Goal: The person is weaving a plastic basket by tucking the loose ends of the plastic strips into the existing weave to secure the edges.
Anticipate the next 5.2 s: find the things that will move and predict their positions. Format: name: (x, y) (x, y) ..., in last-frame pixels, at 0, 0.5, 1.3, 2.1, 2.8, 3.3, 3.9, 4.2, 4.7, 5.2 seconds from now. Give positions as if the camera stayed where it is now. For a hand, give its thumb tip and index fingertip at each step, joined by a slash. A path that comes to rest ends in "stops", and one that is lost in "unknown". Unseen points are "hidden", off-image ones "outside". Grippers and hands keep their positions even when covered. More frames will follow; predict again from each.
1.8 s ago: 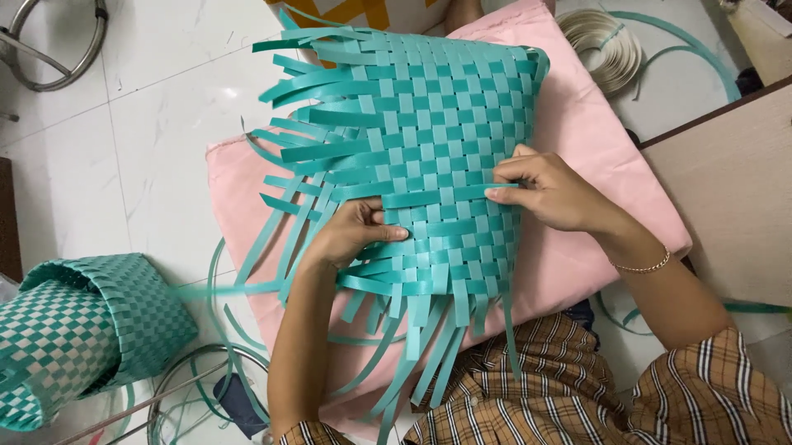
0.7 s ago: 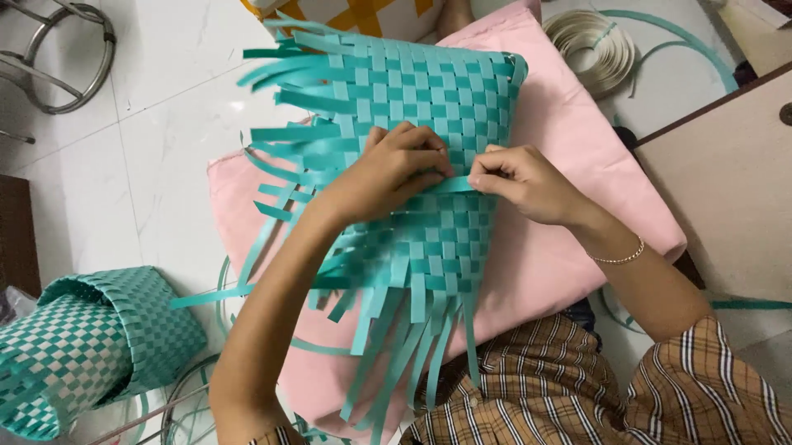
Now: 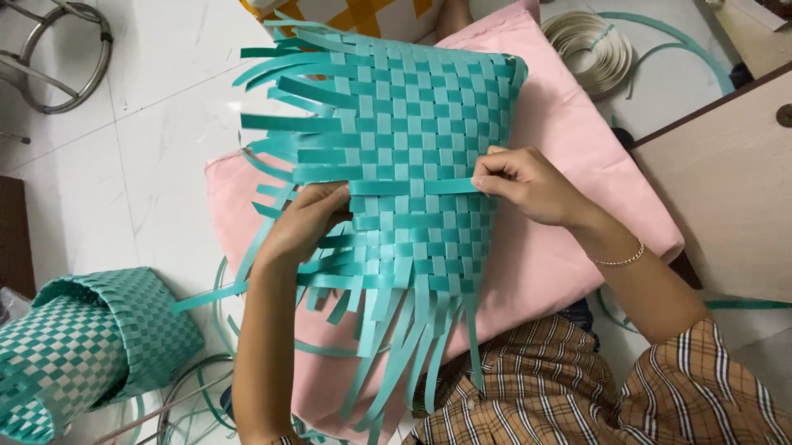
left hand: (341, 193)/(359, 201) (355, 190)/(366, 196) (356, 207)/(348, 217) (436, 185)/(425, 188) (429, 187)/(417, 191) (434, 191)/(421, 194) (346, 186)/(342, 204) (347, 182)/(353, 193) (356, 173)/(360, 195) (357, 170)/(364, 186)
right hand: (473, 180)/(495, 197) (476, 180)/(499, 198) (468, 182)/(486, 197) (474, 182)/(516, 150) (441, 183)/(499, 141) (447, 184)/(498, 143) (448, 179)/(498, 143) (452, 180)/(509, 135) (435, 171)/(511, 123) (457, 177)/(523, 134)

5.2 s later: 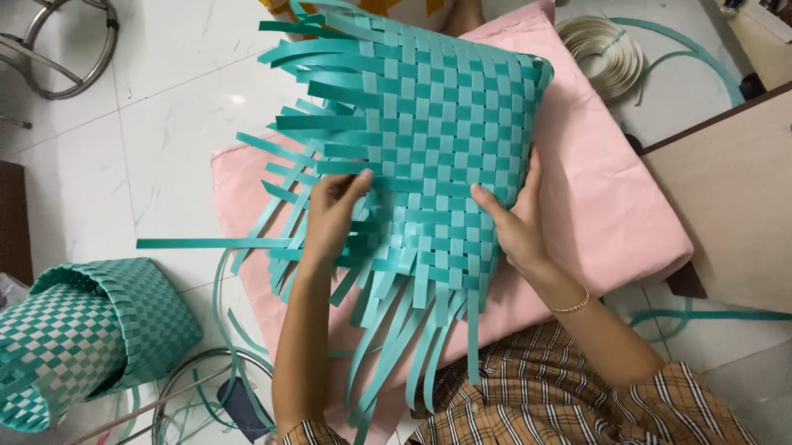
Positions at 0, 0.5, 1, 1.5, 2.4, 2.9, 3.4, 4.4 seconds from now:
unfinished teal woven basket: (421, 176) (427, 184) (445, 193) (558, 180) (562, 195) (560, 196) (553, 201) (559, 204)
left hand: (369, 170)/(374, 186) (376, 178)/(358, 194) (582, 182)/(579, 171) (773, 152)/(784, 138) (645, 181)/(754, 183) (634, 211)/(739, 188) (615, 196)/(700, 186) (683, 205)/(715, 157)
right hand: (470, 181)/(537, 140) (502, 189)/(539, 143) (609, 188)/(597, 157) (756, 225)/outside outside/(782, 189) outside/(759, 183) (760, 217)/(744, 203) (746, 181)/(772, 233)

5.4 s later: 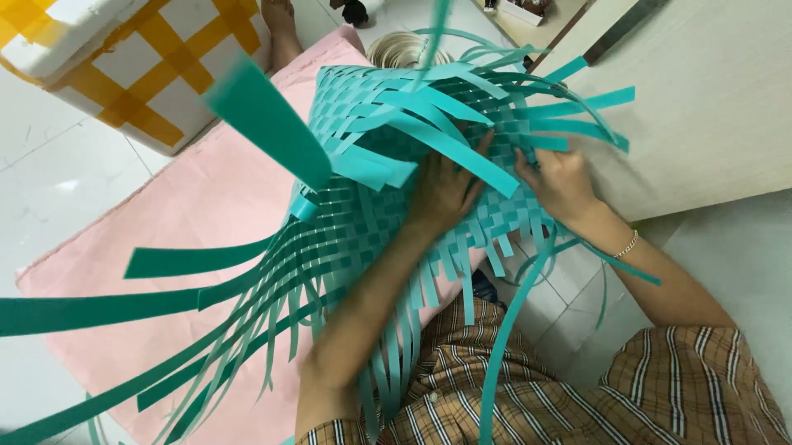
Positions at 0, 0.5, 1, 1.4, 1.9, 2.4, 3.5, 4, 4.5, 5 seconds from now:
unfinished teal woven basket: (402, 204) (401, 203) (403, 185) (419, 182) (418, 182) (411, 190) (411, 189) (405, 190) (403, 185) (402, 184)
left hand: (489, 175)/(493, 137) (489, 175)/(489, 139) (502, 160)/(508, 113) (499, 155)/(503, 113) (499, 159)/(495, 123) (495, 158)/(512, 136) (483, 164)/(502, 148) (490, 151)/(502, 150) (492, 145)/(501, 140) (527, 144)/(519, 142)
right hand: (517, 145)/(539, 170) (517, 143)/(543, 175) (527, 124)/(572, 150) (525, 125)/(557, 155) (516, 122)/(544, 158) (535, 135)/(549, 153) (529, 130)/(531, 146) (513, 140)/(526, 147) (516, 142)/(563, 161) (532, 147)/(552, 157)

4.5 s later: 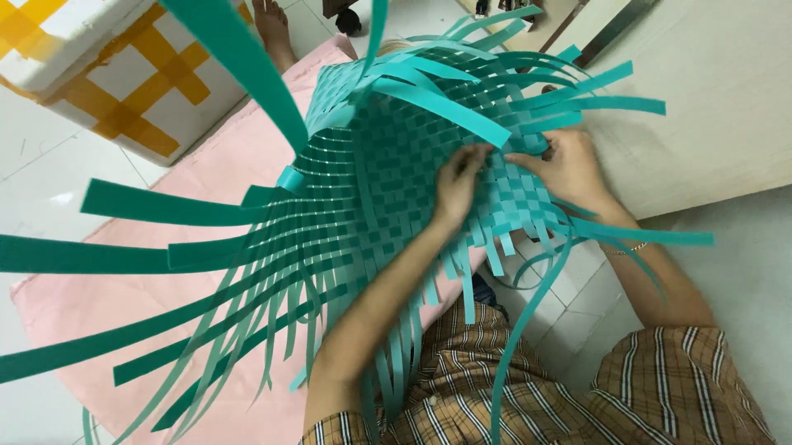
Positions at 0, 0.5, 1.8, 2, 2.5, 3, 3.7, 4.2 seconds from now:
left hand: (483, 150)/(492, 145) (517, 149)/(509, 147) (472, 157)/(488, 147) (475, 156)/(492, 145) (471, 158)/(489, 149) (495, 152)/(489, 153) (492, 150)/(490, 148) (492, 147)/(492, 147)
right hand: (507, 147)/(552, 166) (522, 152)/(542, 161) (521, 131)/(542, 163) (514, 131)/(541, 164) (510, 132)/(546, 164) (512, 130)/(541, 169) (513, 137)/(533, 168) (515, 133)/(535, 165)

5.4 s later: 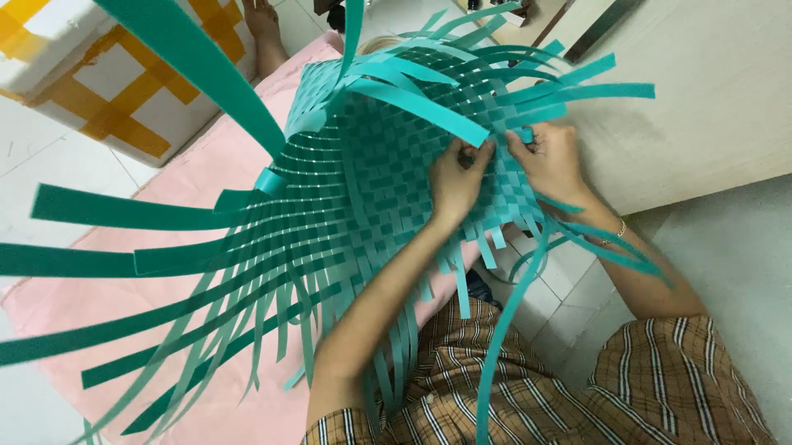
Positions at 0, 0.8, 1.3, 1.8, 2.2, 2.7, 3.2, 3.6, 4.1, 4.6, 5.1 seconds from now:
unfinished teal woven basket: (381, 189) (378, 190) (379, 190) (381, 190) (374, 189) (378, 189) (386, 188) (384, 187) (384, 186) (375, 181) (308, 190)
left hand: (490, 144)/(483, 153) (491, 153)/(484, 170) (491, 152)/(484, 170) (493, 147)/(479, 157) (522, 150)/(474, 132) (512, 145)/(471, 121) (495, 146)/(467, 133) (490, 142)/(467, 132) (495, 146)/(472, 142) (491, 143)/(475, 135) (418, 160)/(402, 149)
right hand: (509, 126)/(536, 160) (507, 136)/(531, 171) (504, 139)/(528, 168) (498, 139)/(534, 161) (512, 137)/(518, 161) (513, 148)/(517, 158) (497, 150)/(483, 128) (500, 140)/(494, 136) (517, 139)/(522, 157) (531, 109)/(527, 116) (432, 163)/(425, 154)

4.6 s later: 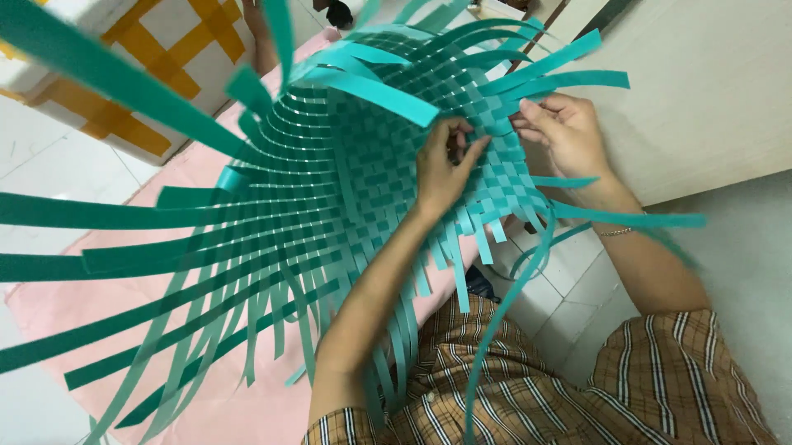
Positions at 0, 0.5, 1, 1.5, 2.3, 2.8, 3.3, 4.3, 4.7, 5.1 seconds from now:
unfinished teal woven basket: (369, 179) (299, 190) (270, 210) (256, 210) (258, 210) (261, 208) (260, 208) (260, 215) (260, 218) (259, 222)
left hand: (483, 139)/(467, 130) (409, 157)/(393, 146) (299, 234)/(308, 240) (261, 228)/(284, 242) (260, 224)/(268, 261) (264, 225)/(270, 253) (261, 219)/(265, 250) (258, 223)/(265, 234) (259, 224)/(265, 244) (268, 222)/(273, 247)
right hand: (523, 104)/(519, 110) (424, 160)/(417, 150) (300, 258)/(284, 245) (311, 245)/(304, 179) (306, 256)/(290, 210) (306, 259)/(289, 212) (296, 264)/(284, 212) (295, 202)/(269, 211) (282, 205)/(267, 221) (277, 207)/(278, 225)

